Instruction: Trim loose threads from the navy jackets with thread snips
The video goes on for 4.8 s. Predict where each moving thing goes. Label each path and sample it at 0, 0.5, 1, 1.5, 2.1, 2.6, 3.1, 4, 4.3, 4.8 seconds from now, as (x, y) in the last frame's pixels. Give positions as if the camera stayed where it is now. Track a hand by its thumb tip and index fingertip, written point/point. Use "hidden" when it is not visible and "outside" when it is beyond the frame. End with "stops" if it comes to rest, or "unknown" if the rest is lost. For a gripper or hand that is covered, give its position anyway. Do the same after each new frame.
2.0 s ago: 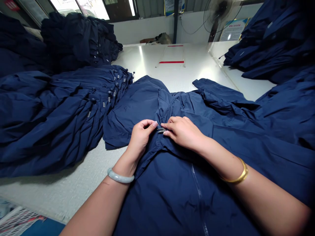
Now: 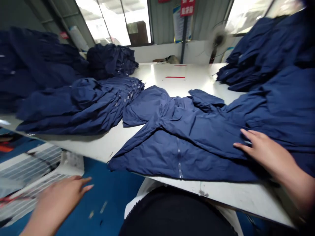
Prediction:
navy jacket: (176, 136) (185, 134) (172, 132) (164, 127) (161, 124) (160, 122) (167, 127) (170, 136) (175, 133) (180, 128)
metal thread snips: hidden (246, 106) (188, 98) (163, 100) (154, 100) (168, 97) (179, 91) (207, 132) (219, 130) (215, 92)
right hand: (235, 143)/(238, 133) (213, 106)/(210, 109) (179, 97)/(175, 101) (159, 103)/(159, 101) (150, 99)/(150, 98) (164, 97)/(162, 99) (173, 92)/(170, 96) (197, 138)/(196, 133) (213, 133)/(212, 133) (212, 94)/(213, 93)

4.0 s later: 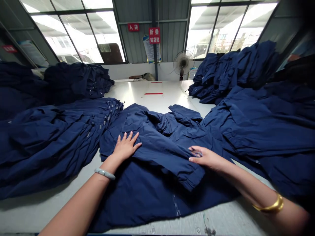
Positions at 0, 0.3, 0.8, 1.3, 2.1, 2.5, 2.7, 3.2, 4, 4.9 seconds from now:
navy jacket: (160, 164) (165, 159) (169, 151) (165, 137) (164, 145) (162, 158) (160, 160) (164, 166) (166, 158) (167, 160)
metal thread snips: (196, 153) (205, 147) (192, 110) (191, 119) (186, 150) (185, 170) (189, 163) outside outside (248, 104)
left hand: (141, 144)/(138, 134) (144, 141)/(141, 129) (165, 123)/(163, 120) (167, 115)/(163, 109) (148, 136)/(152, 134) (126, 198)/(121, 181) (125, 212)/(119, 190) (138, 210)/(139, 183) (171, 216)/(175, 186) (187, 157)/(185, 144)
right hand: (189, 162)/(185, 155) (201, 152)/(200, 151) (190, 112)/(191, 111) (183, 113)/(184, 113) (188, 152)/(181, 153) (187, 169)/(174, 170) (184, 165)/(176, 164) (175, 232)/(153, 216) (302, 143)/outside (247, 107)/(236, 106)

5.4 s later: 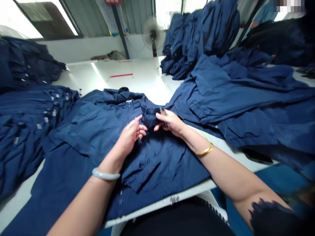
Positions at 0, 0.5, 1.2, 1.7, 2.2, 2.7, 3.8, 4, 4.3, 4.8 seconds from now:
navy jacket: (128, 151) (121, 147) (109, 148) (108, 142) (108, 145) (107, 147) (112, 146) (114, 144) (116, 142) (115, 142)
metal thread snips: (164, 117) (162, 114) (157, 127) (153, 132) (161, 122) (162, 119) (156, 116) (159, 116) (160, 114) (160, 121)
left hand: (138, 117)/(142, 115) (131, 120)/(137, 123) (144, 131)/(141, 122) (137, 132)/(143, 130) (132, 133)/(137, 124) (130, 122)/(134, 124) (118, 116)/(126, 127) (127, 119)/(134, 124) (139, 130)/(140, 121) (147, 132)/(145, 122)
right hand: (154, 113)/(155, 114) (154, 116)/(154, 117) (151, 129)/(146, 120) (146, 135)/(144, 126) (161, 123)/(155, 116) (152, 122)/(153, 119) (152, 118)/(153, 124) (155, 119)/(153, 122) (157, 116)/(156, 120) (148, 122)/(146, 121)

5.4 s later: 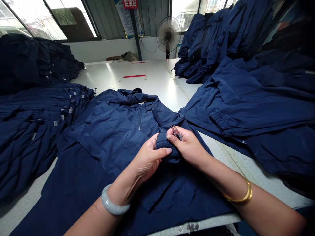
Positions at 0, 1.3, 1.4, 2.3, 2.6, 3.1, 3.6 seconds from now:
metal thread snips: (176, 133) (175, 132) (172, 127) (166, 141) (163, 143) stops
left hand: (174, 149)/(170, 137) (163, 139)/(163, 139) (160, 134)/(161, 138) (160, 136)/(161, 137) stops
right hand: (166, 135)/(169, 139) (166, 132)/(166, 133) (171, 129)/(167, 129) (167, 143)/(163, 137) (166, 143)/(163, 139) (165, 143)/(158, 139) (164, 143)/(159, 140)

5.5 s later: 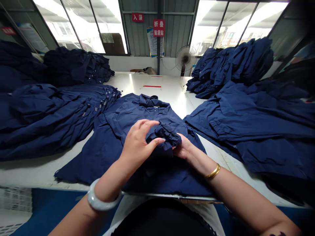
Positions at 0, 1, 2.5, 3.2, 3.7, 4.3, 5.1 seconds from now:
navy jacket: (143, 144) (146, 139) (148, 138) (149, 134) (149, 134) (147, 133) (146, 135)
metal thread snips: hidden (174, 128) (180, 134) (177, 125) (174, 129) (177, 128) (188, 122)
left hand: (164, 138)/(161, 127) (157, 124)/(158, 129) unknown

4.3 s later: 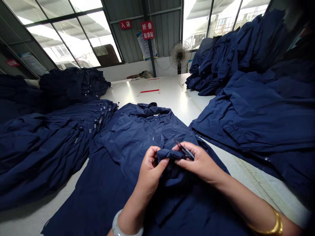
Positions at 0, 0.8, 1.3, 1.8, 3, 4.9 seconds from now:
navy jacket: (147, 164) (146, 165) (147, 164) (152, 168) (150, 167) (158, 157)
metal thread snips: (185, 151) (199, 141) (186, 154) (191, 142) (187, 148) outside
left hand: (167, 158)/(162, 154) (178, 168)/(175, 155) (163, 159)/(162, 161) (167, 156)/(166, 145) (156, 152)/(155, 152) (199, 162)/(188, 140)
right hand: (175, 163)/(174, 151) (190, 146)/(192, 145) (175, 161)/(176, 156) (182, 146)/(185, 149) (176, 153)/(175, 143) outside

